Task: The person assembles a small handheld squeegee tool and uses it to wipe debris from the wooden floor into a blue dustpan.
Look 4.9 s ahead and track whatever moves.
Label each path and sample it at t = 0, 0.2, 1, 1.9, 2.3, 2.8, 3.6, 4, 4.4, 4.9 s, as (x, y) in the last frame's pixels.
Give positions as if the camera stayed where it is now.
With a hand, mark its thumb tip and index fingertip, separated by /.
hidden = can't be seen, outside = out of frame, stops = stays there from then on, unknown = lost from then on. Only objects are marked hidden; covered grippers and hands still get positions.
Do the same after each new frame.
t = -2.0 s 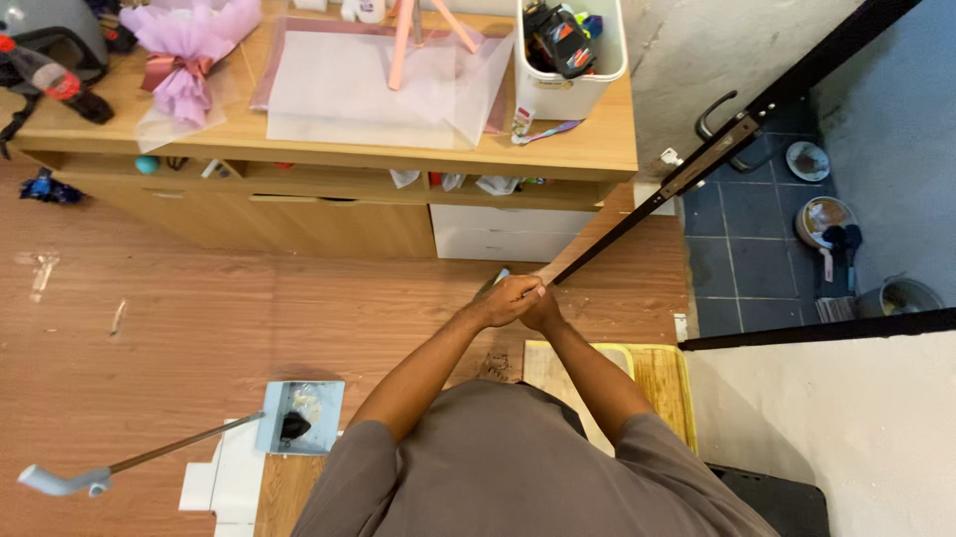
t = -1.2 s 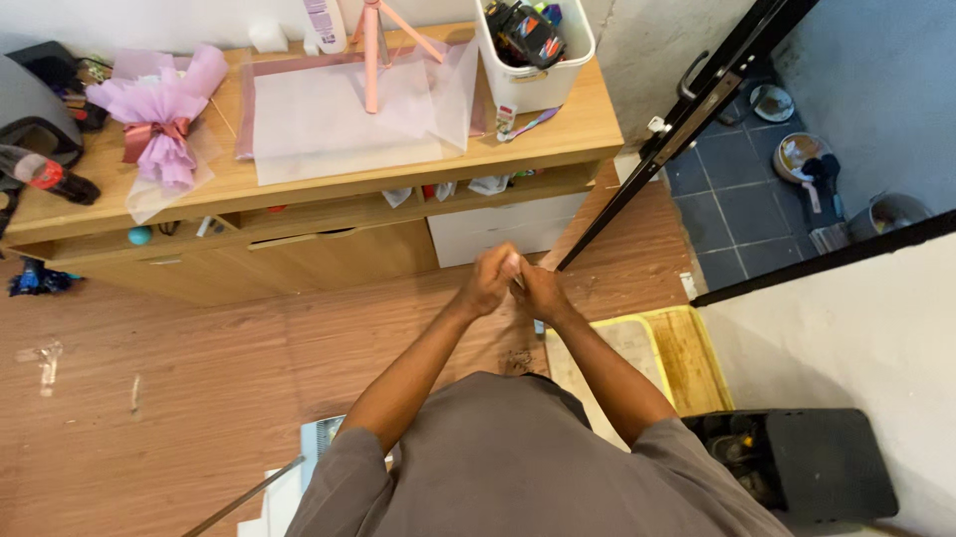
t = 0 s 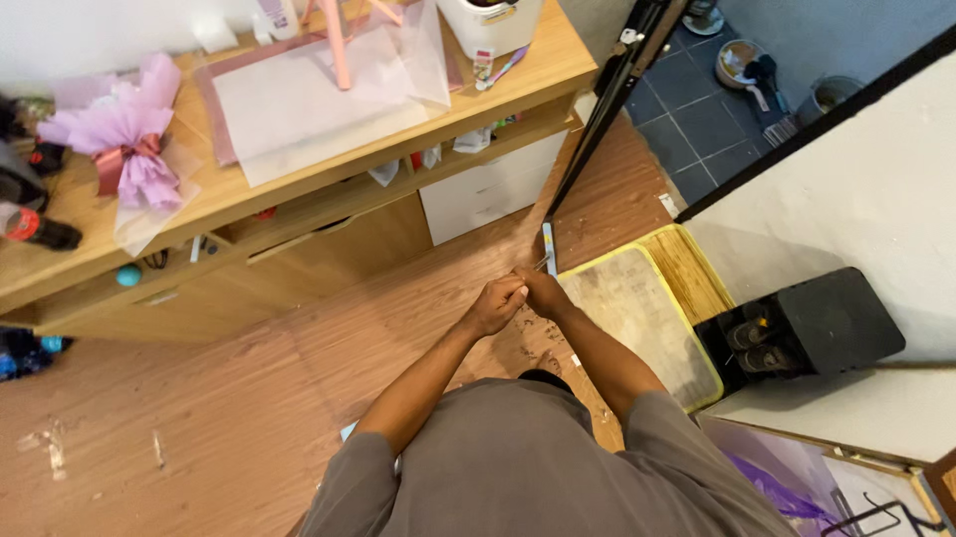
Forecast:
light blue broom with metal handle: (544, 258) (524, 254) (528, 274) (669, 156) (658, 206) (664, 162) (729, 113) (758, 81) (716, 124) (785, 73)
left hand: (527, 288)/(519, 297) (527, 277)/(526, 285) (579, 241)/(564, 255) (670, 183)/(666, 180) (690, 149)/(679, 168) (739, 121)/(722, 135) (779, 105)/(765, 120) (793, 67)/(781, 84) (772, 91)/(755, 111) (777, 88)/(768, 97)
right hand: (515, 287)/(512, 278) (511, 284)/(506, 278) (533, 267)/(529, 261) (632, 201)/(621, 192) (643, 184)/(637, 177) (670, 165)/(665, 162) (727, 137)/(718, 137) (734, 120)/(733, 112) (718, 130)/(714, 129) (741, 109)/(734, 99)

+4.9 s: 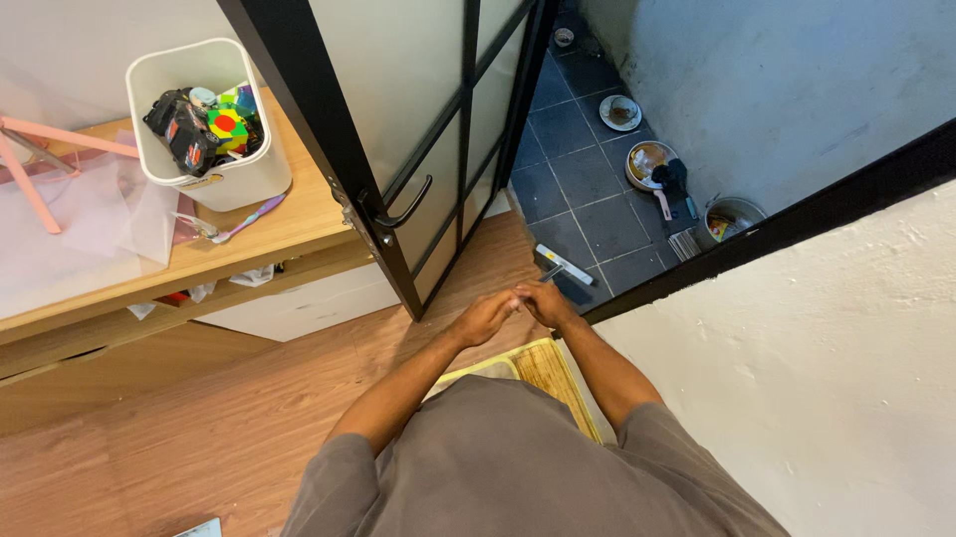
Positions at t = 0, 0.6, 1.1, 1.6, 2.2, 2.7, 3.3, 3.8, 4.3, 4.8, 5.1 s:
light blue broom with metal handle: (551, 274) (468, 318) (550, 278) (541, 332) (507, 336) (533, 375) (502, 300) (490, 369) (512, 323) (445, 336) (450, 360)
black-framed frosted glass door: (439, 128) (439, 128) (439, 128) (439, 128) (439, 128) (439, 128) (439, 128) (439, 128) (439, 128) (435, 121) (467, 128)
left hand: (516, 305)/(519, 306) (515, 298)/(508, 311) (518, 295)/(520, 292) (501, 341)/(487, 351) (489, 357)/(494, 364) (506, 384)/(502, 390) (516, 375)/(513, 379) (514, 345)/(499, 351) (458, 311)/(469, 318) (396, 276)/(368, 249) (434, 287)/(415, 267)
right hand: (520, 296)/(513, 284) (493, 311)/(492, 310) (521, 295)/(515, 282) (491, 342)/(492, 329) (476, 344)/(475, 332) (505, 371)/(505, 368) (491, 333)/(489, 323) (491, 346)/(489, 334) (492, 341)/(484, 329) (447, 350)/(444, 339) (430, 386)/(427, 378)

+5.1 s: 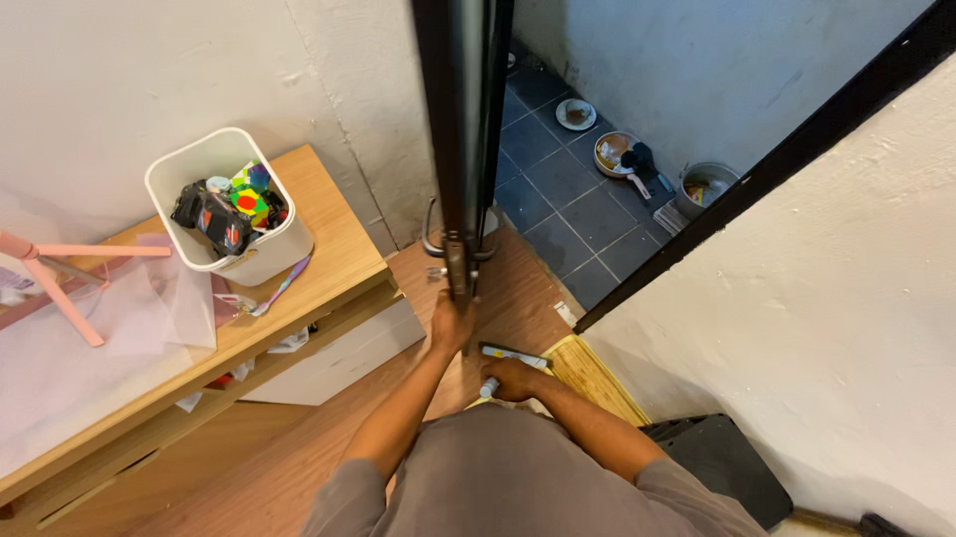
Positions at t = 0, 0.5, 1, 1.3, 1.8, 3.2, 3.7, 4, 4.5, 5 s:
light blue broom with metal handle: (505, 364) (533, 370) (530, 344) (470, 320) (443, 264) (467, 286) (461, 319) (446, 361) (358, 474) (357, 498)
black-framed frosted glass door: (466, 149) (560, 149) (595, 144) (574, 117) stops
left hand: (476, 299)/(451, 286) (564, 288)/(552, 284) (526, 273)/(524, 284) (481, 287)/(487, 308) (480, 288)/(461, 272) (480, 308)/(477, 267) (479, 321)/(472, 314) (448, 366)/(445, 372) (380, 479)/(375, 486) (363, 524)/(357, 531)
right hand: (494, 393)/(489, 386) (508, 394)/(498, 386) (517, 332)/(516, 330) (483, 319)/(479, 321) (445, 283)/(442, 289) (485, 282)/(474, 292) (456, 334)/(449, 330) (436, 382)/(429, 383) (372, 485)/(365, 479) (352, 523)/(345, 507)

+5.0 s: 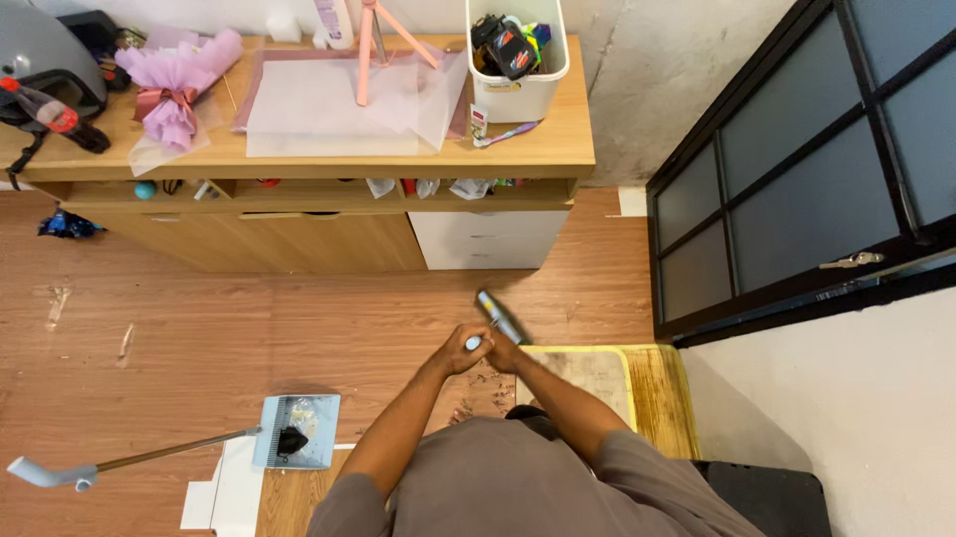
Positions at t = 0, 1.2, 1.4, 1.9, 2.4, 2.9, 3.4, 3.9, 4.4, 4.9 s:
light blue broom with metal handle: (490, 324) (423, 370) (402, 390) (371, 439) (276, 457) (357, 468) (280, 513) (381, 529) outside outside
left hand: (492, 340)/(483, 343) (449, 352)/(441, 359) (428, 370)/(421, 378) (344, 436)/(335, 443) (317, 457)/(304, 460) (328, 476)/(323, 486) (305, 518)/(293, 517) (320, 529)/(326, 531) (322, 527)/outside outside
right hand: (472, 341)/(469, 329) (420, 369)/(415, 366) (399, 381)/(394, 381) (341, 438)/(350, 432) (301, 450)/(291, 446) (337, 472)/(348, 467) (300, 494)/(292, 485) (347, 506)/(363, 480) (333, 524)/(344, 505) (298, 527)/(306, 510)

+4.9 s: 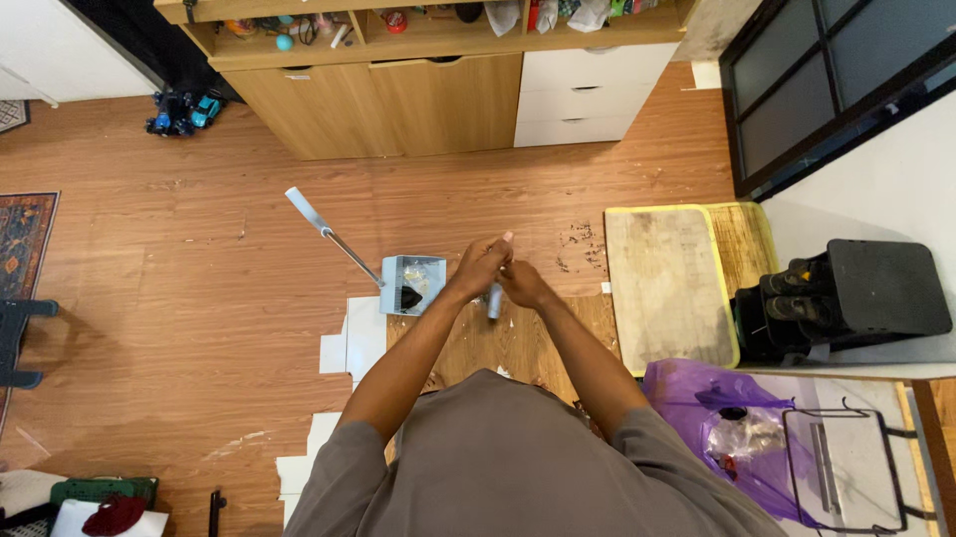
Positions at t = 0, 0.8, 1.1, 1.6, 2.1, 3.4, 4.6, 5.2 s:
light blue broom with metal handle: (496, 292) (482, 306) (476, 303) (562, 315) (465, 297) (532, 501) (447, 389) (402, 376)
left hand: (508, 237)/(504, 262) (497, 258)/(493, 283) (496, 264)/(489, 289) (508, 297)/(509, 320) (449, 296)/(451, 312) (523, 445)/(516, 456) (433, 407)/(420, 397) (422, 435)/(419, 424)
right hand: (492, 274)/(491, 269) (475, 285)/(469, 276) (476, 287)/(472, 286) (510, 320)/(512, 316) (441, 311)/(438, 300) (505, 444)/(527, 433) (432, 376)/(436, 372) (411, 391)/(424, 379)

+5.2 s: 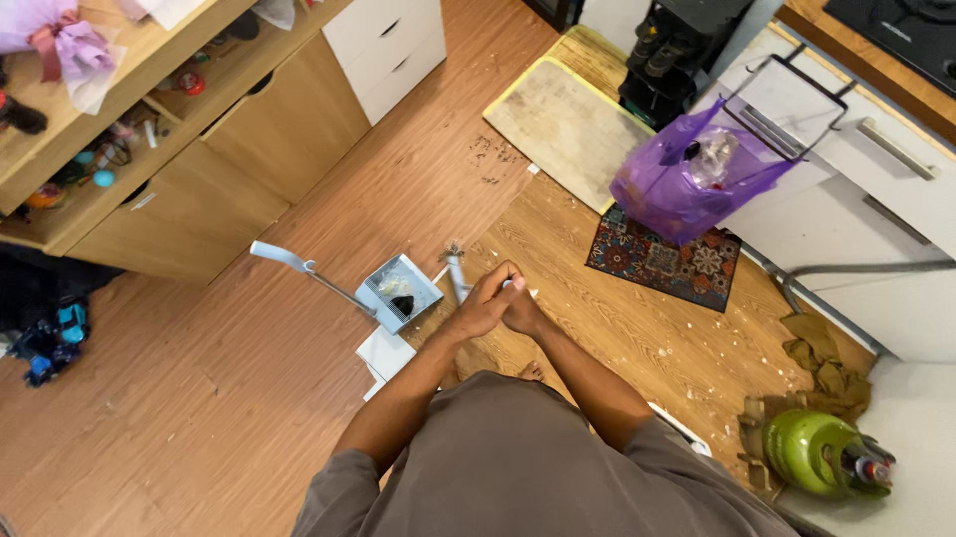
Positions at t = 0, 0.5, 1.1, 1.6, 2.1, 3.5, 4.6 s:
light blue broom with metal handle: (468, 282) (615, 313) (476, 285) (505, 286) (602, 296) (562, 209) (492, 173)
left hand: (525, 284)/(514, 289) (562, 290)/(567, 303) (526, 287)/(525, 291) (516, 270)/(517, 284) (575, 292)/(574, 306) (530, 225)/(529, 233) (480, 147)/(472, 143)
right hand: (482, 299)/(483, 284) (571, 309)/(566, 298) (488, 306)/(491, 290) (508, 299)/(511, 292) (563, 294)/(561, 292) (537, 231)/(530, 221) (467, 178)/(464, 177)

